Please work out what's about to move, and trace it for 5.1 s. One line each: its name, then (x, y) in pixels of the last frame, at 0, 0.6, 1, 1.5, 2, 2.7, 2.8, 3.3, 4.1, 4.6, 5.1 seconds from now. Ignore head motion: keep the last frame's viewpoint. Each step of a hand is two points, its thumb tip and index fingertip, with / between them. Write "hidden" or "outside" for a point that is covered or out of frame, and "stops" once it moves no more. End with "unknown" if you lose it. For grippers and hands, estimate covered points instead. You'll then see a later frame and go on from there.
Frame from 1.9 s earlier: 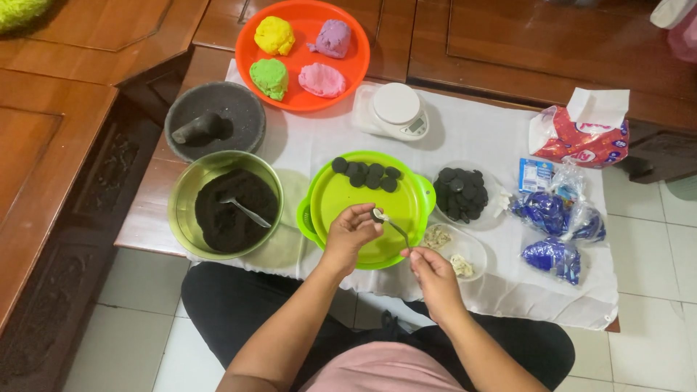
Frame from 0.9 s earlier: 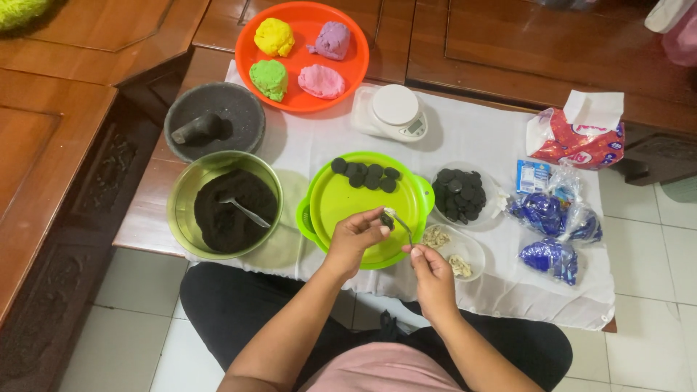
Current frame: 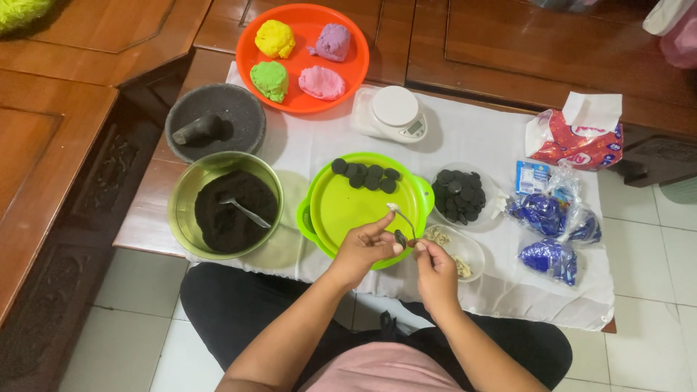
metal spoon: (408, 223) (420, 219) (440, 235) (475, 247) (494, 270) (502, 272) (503, 272) (496, 262) (497, 262) (488, 262) (502, 262)
small dark round cookie: (400, 237) (387, 235) (420, 231) (470, 238) (476, 241) (461, 261) (460, 260) (462, 248) (471, 253) (471, 245) (471, 245)
left hand: (398, 250)/(390, 214) (377, 239)/(394, 213) (423, 244)/(419, 226) (473, 246)/(467, 239) (478, 252)/(469, 241) (461, 270)/(455, 259) (460, 269)/(455, 257) (464, 255)/(458, 243) (475, 261)/(469, 254) (476, 253)/(468, 249) (476, 256)/(468, 246)
right hand: (419, 244)/(409, 241) (426, 241)/(415, 238) (452, 249)/(444, 258) (487, 267)/(478, 266) (514, 289)/(506, 288) (520, 292)/(514, 283) (522, 291)/(515, 284) (512, 288)/(502, 278) (506, 284)/(496, 278) (495, 287)/(486, 279) (509, 285)/(507, 277)

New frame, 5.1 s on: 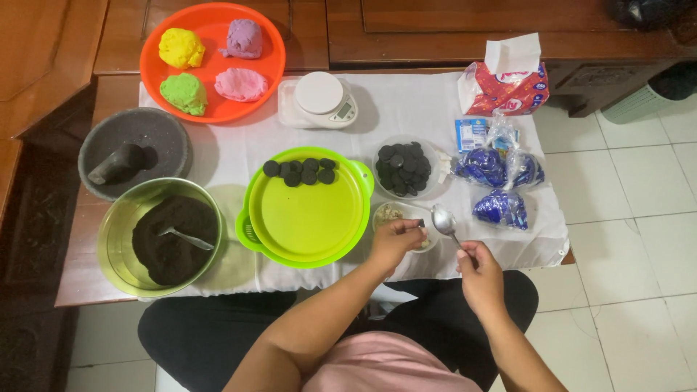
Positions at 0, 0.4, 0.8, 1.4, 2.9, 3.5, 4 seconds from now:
metal spoon: (452, 234) (447, 238) (465, 233) (450, 231) (445, 239) (448, 240) (441, 251)
right hand: (461, 255)/(459, 247) (467, 251)/(461, 247) (476, 254)/(471, 247) (457, 252)/(449, 247) (457, 268)/(449, 261) (457, 263)/(447, 257) (457, 269)/(447, 262)

